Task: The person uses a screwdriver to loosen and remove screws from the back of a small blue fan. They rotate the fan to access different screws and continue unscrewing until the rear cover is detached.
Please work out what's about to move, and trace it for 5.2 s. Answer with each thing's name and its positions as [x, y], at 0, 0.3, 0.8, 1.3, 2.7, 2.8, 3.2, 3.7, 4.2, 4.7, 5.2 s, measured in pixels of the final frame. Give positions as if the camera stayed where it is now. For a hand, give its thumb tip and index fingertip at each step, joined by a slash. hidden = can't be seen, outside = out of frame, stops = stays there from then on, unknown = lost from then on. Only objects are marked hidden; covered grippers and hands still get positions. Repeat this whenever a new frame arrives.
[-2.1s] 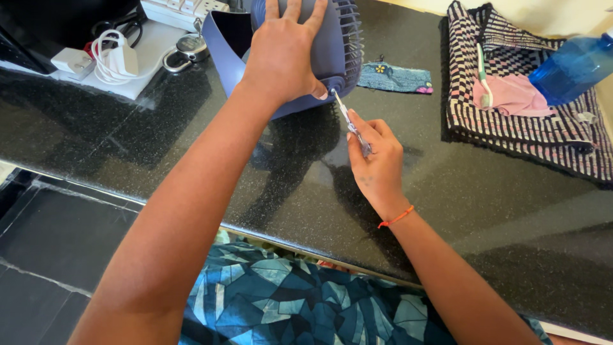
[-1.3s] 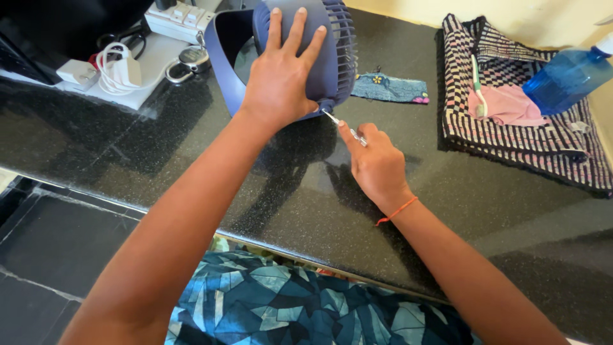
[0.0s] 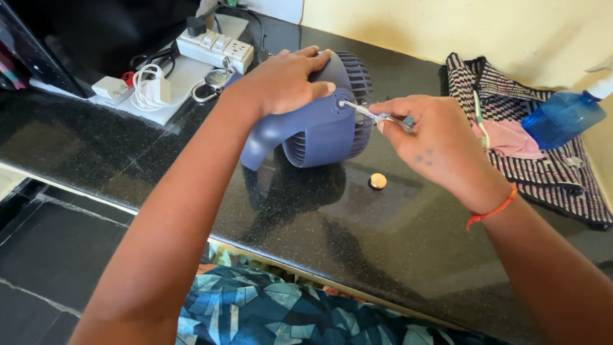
clear-handled screwdriver: [380, 117] [380, 115] [380, 113] [368, 88] [442, 133] [440, 127] [401, 104] [405, 88] [391, 115] [394, 121] [398, 114]
right hand: [382, 124]/[374, 110] [383, 123]/[375, 109] [386, 120]/[371, 108] [404, 90]/[388, 76] [424, 139]/[429, 142] [423, 121]/[432, 123] [388, 95]/[389, 103] [381, 84]/[387, 90] [386, 126]/[372, 119] [384, 130]/[381, 105] [390, 126]/[383, 106]

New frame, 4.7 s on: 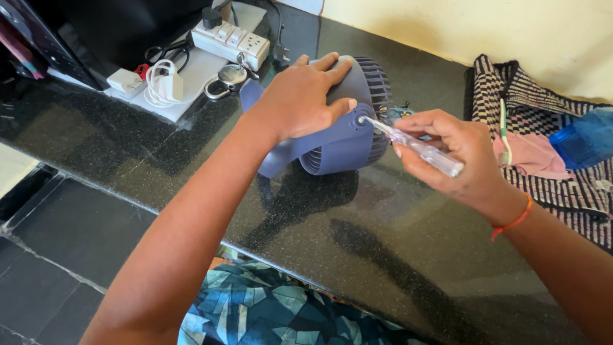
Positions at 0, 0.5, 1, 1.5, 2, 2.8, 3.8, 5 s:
clear-handled screwdriver: [412, 144] [417, 138] [415, 138] [427, 124] [401, 137] [397, 131] [386, 117] [390, 132]
right hand: [401, 152]/[400, 126] [408, 149]/[402, 128] [407, 152]/[396, 129] [447, 129]/[412, 122] [411, 152]/[392, 127] [409, 142]/[393, 129] [406, 122]/[393, 126] [411, 160]/[396, 132]

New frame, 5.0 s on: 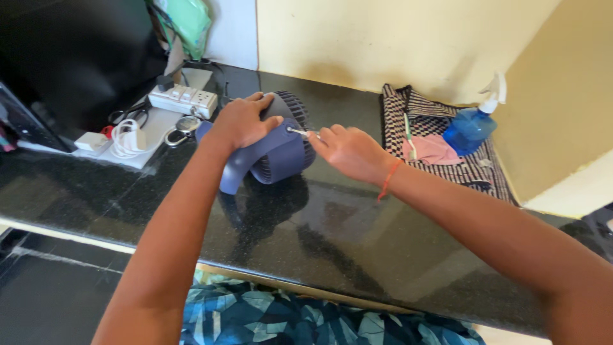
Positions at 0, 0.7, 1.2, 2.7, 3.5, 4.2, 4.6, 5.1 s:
clear-handled screwdriver: [309, 135] [311, 131] [306, 124] [299, 123] [309, 130] stops
left hand: [279, 120]/[269, 93] [287, 141]/[270, 92] [282, 149]/[269, 93] stops
right hand: [328, 152]/[313, 134] [317, 135]/[314, 135] [313, 129]/[308, 126] [326, 126]/[318, 123] [317, 135]/[312, 130] stops

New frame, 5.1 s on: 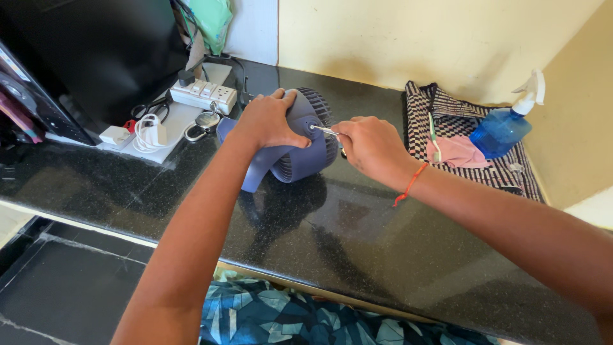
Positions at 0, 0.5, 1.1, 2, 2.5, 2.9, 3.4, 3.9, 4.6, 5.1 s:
clear-handled screwdriver: [331, 132] [334, 128] [325, 120] [339, 139] [347, 200] [347, 200] [347, 200] [343, 174] [336, 129] [334, 127]
right hand: [339, 136]/[334, 134] [344, 130]/[339, 134] [359, 127]/[347, 120] [350, 146]/[352, 141] [326, 146]/[327, 140] [315, 128]/[319, 125] [328, 134]/[332, 128] [364, 180]/[363, 172] [349, 137]/[349, 128] [346, 137]/[347, 129]

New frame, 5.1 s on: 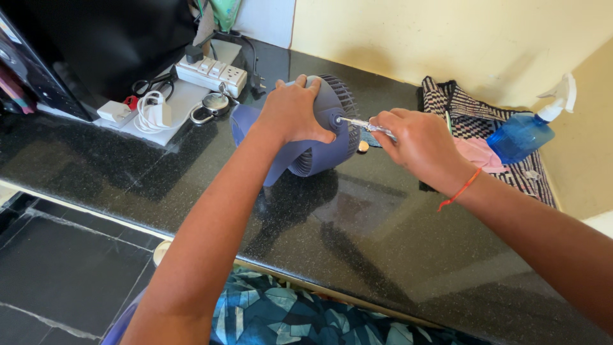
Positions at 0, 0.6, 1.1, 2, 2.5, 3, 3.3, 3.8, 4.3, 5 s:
clear-handled screwdriver: [369, 126] [367, 125] [360, 120] [365, 129] [366, 128] [368, 125] [363, 122] [370, 130] [368, 127] [365, 139]
right hand: [374, 136]/[376, 127] [371, 130]/[375, 126] [387, 129]/[382, 127] [372, 134]/[367, 129] [371, 131]/[367, 125] [372, 124]/[367, 122] [377, 126]/[374, 120] [364, 133]/[359, 128] [372, 133]/[369, 129] [363, 141]/[359, 138]

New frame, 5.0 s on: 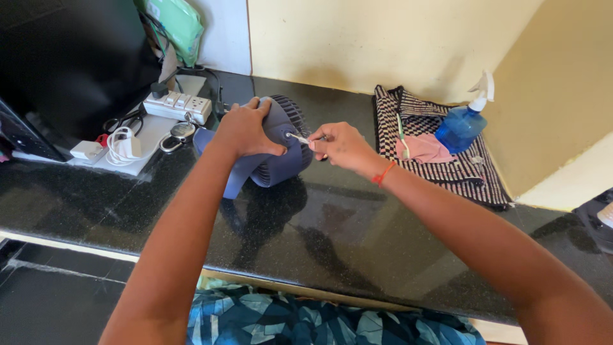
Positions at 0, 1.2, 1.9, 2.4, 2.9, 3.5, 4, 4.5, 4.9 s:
right hand: [312, 145]/[310, 143] [314, 141]/[313, 143] [312, 144]/[311, 145] [311, 141]/[310, 143] [311, 141]/[310, 143] [292, 126]/[292, 114] [319, 135]/[316, 135] [313, 135]/[311, 137] [313, 137]/[311, 139]

